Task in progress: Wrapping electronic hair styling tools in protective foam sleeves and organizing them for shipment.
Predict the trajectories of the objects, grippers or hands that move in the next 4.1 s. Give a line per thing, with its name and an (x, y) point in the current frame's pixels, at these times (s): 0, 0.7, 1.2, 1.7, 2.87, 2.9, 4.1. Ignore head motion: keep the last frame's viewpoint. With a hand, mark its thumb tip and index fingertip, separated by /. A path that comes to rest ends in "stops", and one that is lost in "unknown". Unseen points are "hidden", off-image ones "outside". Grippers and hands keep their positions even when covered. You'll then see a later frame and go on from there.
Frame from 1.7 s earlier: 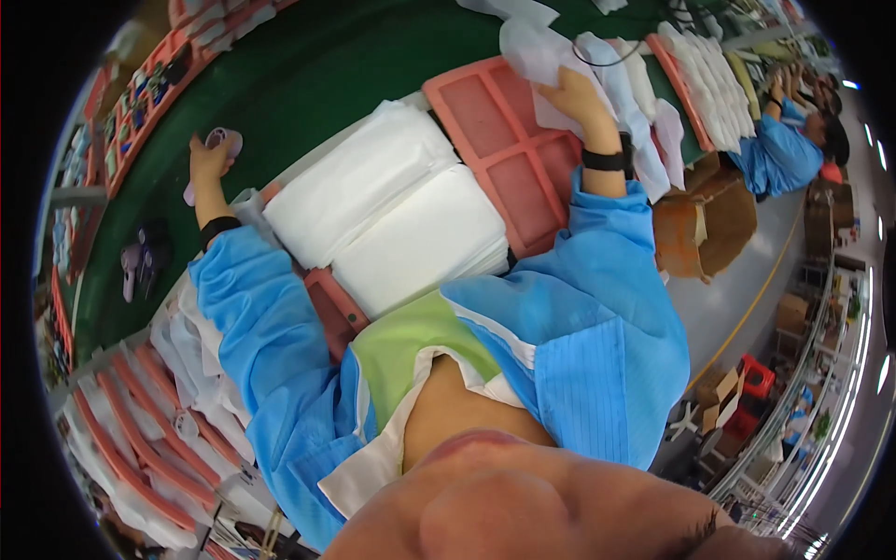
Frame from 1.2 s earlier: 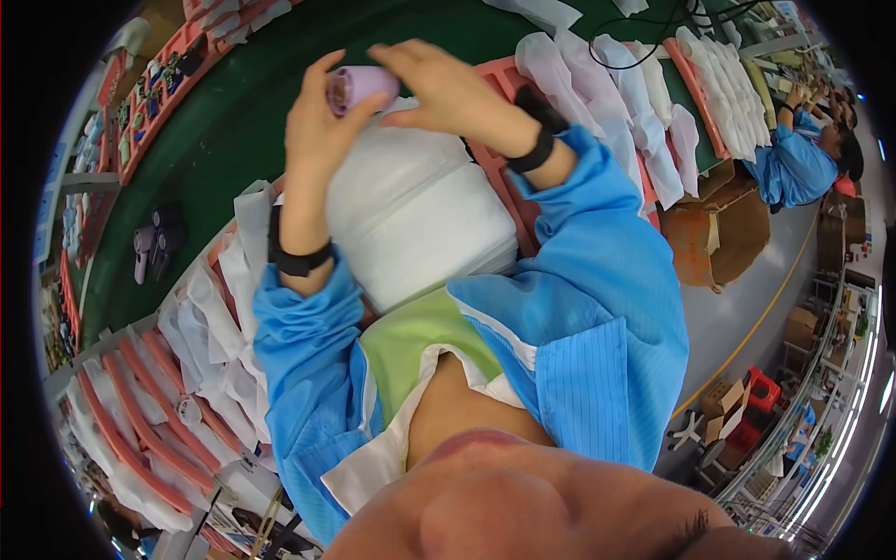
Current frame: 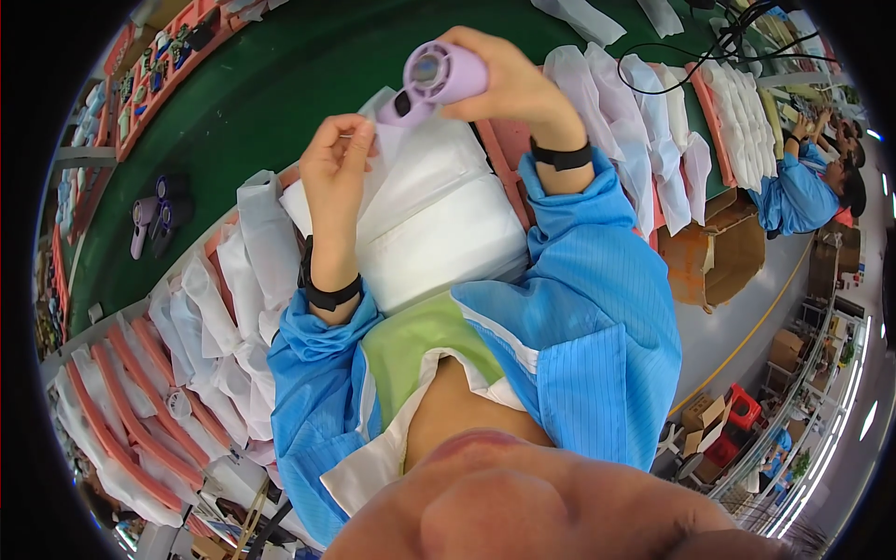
lilac handheld device: (427, 84) (386, 101) (339, 157) (348, 127) hidden hidden (556, 95)
white foam sleeve: (392, 147) (358, 105) (340, 141) (347, 123) hidden hidden (556, 95)
dark navy handheld device: (169, 221) (169, 221) (169, 221) (169, 221) (169, 221) (169, 221) (451, 57)
left hand: (377, 128)/(373, 130) (402, 153)/(393, 131) (364, 168)/(334, 125) (383, 152)/(353, 133) (240, 101)/(219, 93) (232, 101)/(207, 94) (423, 153)/(407, 127)
right hand: (445, 113)/(429, 59) (375, 121)/(373, 65) (373, 174)/(350, 118) (381, 128)/(382, 94) (482, 69)/(486, 37) (461, 67)/(460, 33) (429, 65)/(445, 19)

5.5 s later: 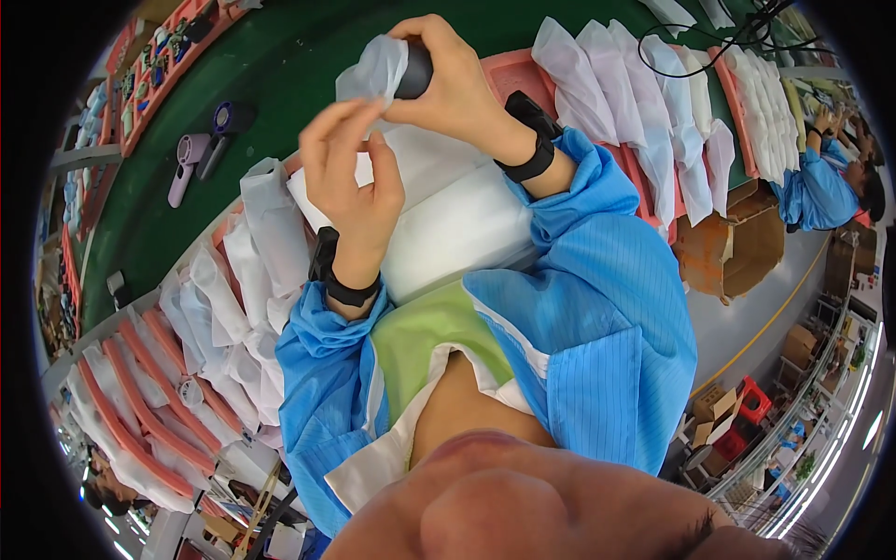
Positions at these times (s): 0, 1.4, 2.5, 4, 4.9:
dark navy handheld device: (403, 69) (338, 120) (464, 9) stops
white foam sleeve: (372, 76) (331, 119) (464, 9) stops
dark navy handheld device: (227, 129) (227, 129) (372, 82) (364, 125) (329, 118)
left hand: (394, 128)/(376, 96) (261, 127)/(255, 130) (379, 104)/(361, 64) (328, 124)/(323, 114) (351, 134)/(317, 107)
right hand: (382, 95)/(378, 40) (392, 140)/(393, 102) (378, 99)/(370, 45) (384, 144)/(342, 82) (377, 148)/(357, 90)

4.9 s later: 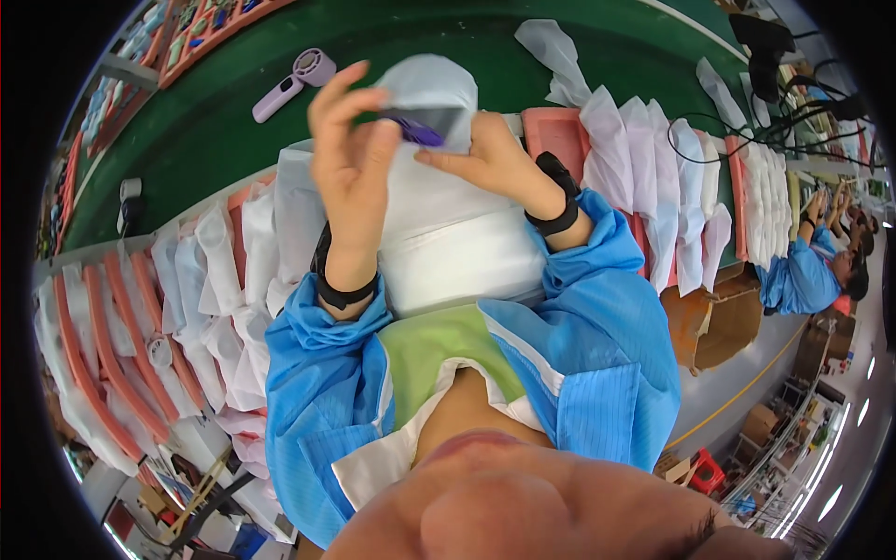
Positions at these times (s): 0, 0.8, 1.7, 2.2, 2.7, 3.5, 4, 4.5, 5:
dark navy handheld device: (423, 119) (438, 53) (595, 61) stops
white foam sleeve: (426, 95) (432, 51) (595, 61) stops
lilac handheld device: (295, 83) (295, 83) (470, 79) (581, 99) (550, 113) (492, 143) (472, 113) (435, 132) (450, 107)
white foam sleeve: hidden hidden hidden (460, 168) (434, 151) (418, 127) (408, 69) (389, 115) (428, 101)
left hand: (423, 141)/(404, 104) (360, 35)/(350, 29) (479, 149)/(467, 125) (458, 153)/(451, 151) (419, 119)/(417, 122) (418, 120)/(419, 126) (381, 101)/(384, 96) (394, 106)/(398, 95) (456, 151)/(477, 135)
right hand: (425, 162)/(424, 103) (465, 94)/(465, 67) (457, 101)/(473, 59) (563, 118)/(578, 60) (542, 153)/(547, 73) (492, 172)/(482, 106) (472, 137)/(481, 84) (434, 149)/(433, 98) (437, 131)/(440, 75)

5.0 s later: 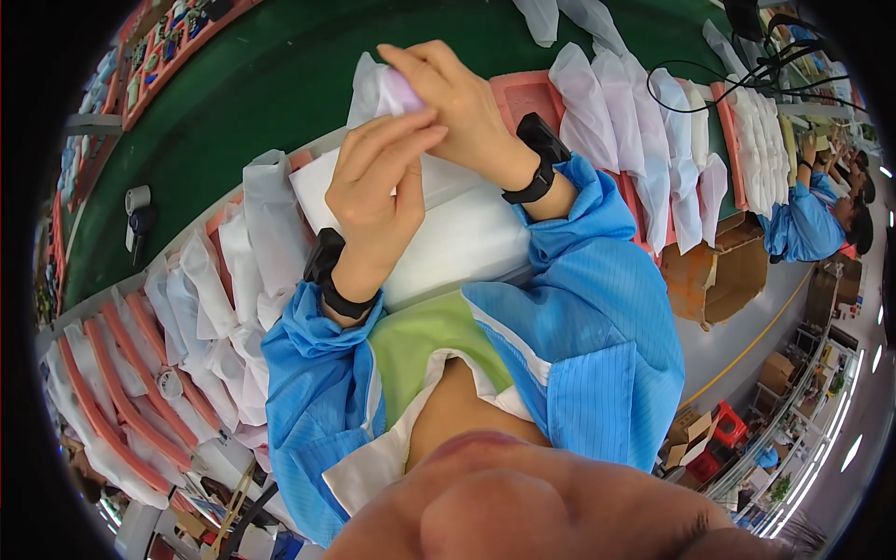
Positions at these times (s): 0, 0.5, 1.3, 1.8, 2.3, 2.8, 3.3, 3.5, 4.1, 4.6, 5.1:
lilac handheld device: (582, 102) (582, 102) (582, 102) (582, 102) (582, 102) (582, 102) (582, 102) (582, 102) (590, 54) (574, 64) (300, 278)
white foam sleeve: (582, 102) (582, 102) (582, 102) (582, 102) (582, 102) (582, 102) (582, 102) (582, 102) (590, 54) (574, 64) (293, 277)
lilac handheld device: (398, 92) (381, 102) (367, 85) (364, 83) (353, 85) (384, 150) (470, 54) (351, 167) (250, 443) (275, 432) (275, 432)
white foam sleeve: (375, 91) (366, 95) (365, 83) (361, 82) (353, 85) (384, 150) (465, 52) (351, 167) (250, 443) (275, 432) (275, 432)
left hand: (412, 138)/(429, 118) (405, 135)/(388, 75) (320, 130)/(294, 104) (322, 129)/(301, 123) (310, 113)/(304, 114) (265, 140)/(267, 134) (358, 212)/(317, 175) (386, 184)/(367, 149) (264, 422)/(250, 430) (287, 384)/(268, 418) (302, 275)/(307, 255)
right hand: (394, 118)/(383, 61) (386, 124)/(404, 63) (413, 105)/(417, 81) (410, 112)/(417, 86) (380, 138)/(377, 93) (430, 183)/(399, 135) (485, 113)/(477, 94) (417, 243)/(387, 199) (568, 68)/(597, 52) (562, 81)/(583, 45) (471, 125)/(463, 90)

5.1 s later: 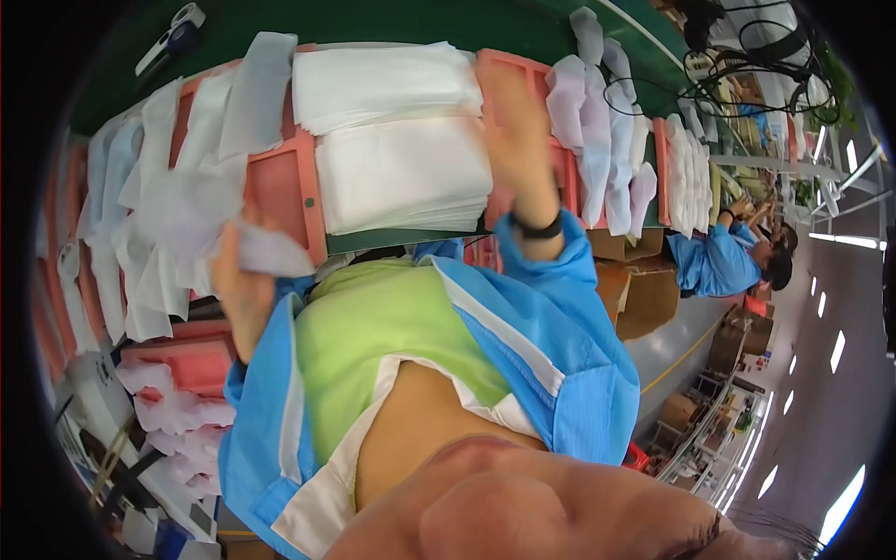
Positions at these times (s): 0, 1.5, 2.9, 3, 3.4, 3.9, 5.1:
lilac device in foam sleeve: (566, 101) (258, 246) hidden hidden hidden hidden hidden
lilac device in foam sleeve: (595, 109) (595, 109) (595, 109) (595, 109) (595, 109) (586, 118) (309, 127)
left hand: (227, 229)/(237, 207) (233, 267)/(191, 260) (146, 219)/(129, 205) (147, 218)/(131, 203) (161, 196)/(152, 179) (244, 195)/(206, 161) (365, 243)/(379, 213)
right hand: (463, 113)/(470, 76) (335, 276)/(281, 228) (571, 276)/(572, 278) (559, 275)/(558, 277) (510, 264)/(509, 266) (600, 159)/(608, 155) (341, 233)/(347, 173)

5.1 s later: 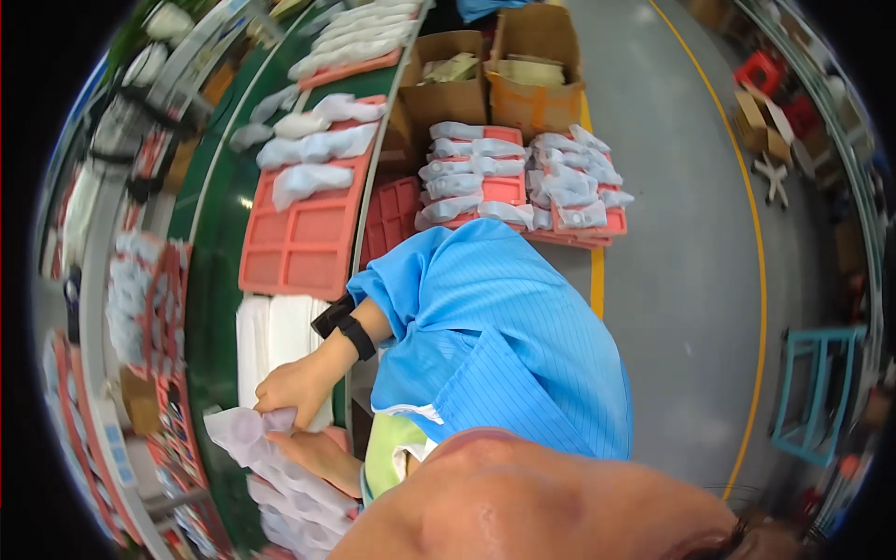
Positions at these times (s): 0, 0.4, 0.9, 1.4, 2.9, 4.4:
lilac device in foam sleeve: (249, 431) (370, 499) outside outside outside (256, 239)
pale blue device in foam sleeve: (309, 183) (309, 183) (309, 183) (309, 183) (309, 183) (291, 192)
left hand: (294, 428)/(295, 405) (365, 507)/(362, 496) outside outside (337, 536)/(326, 543) (262, 332)/(258, 339)
right hand: (305, 432)/(272, 418) (332, 471)/(309, 479) (284, 369)/(274, 375) (285, 366)/(275, 372) (299, 364)/(291, 365) (283, 181)/(277, 163)

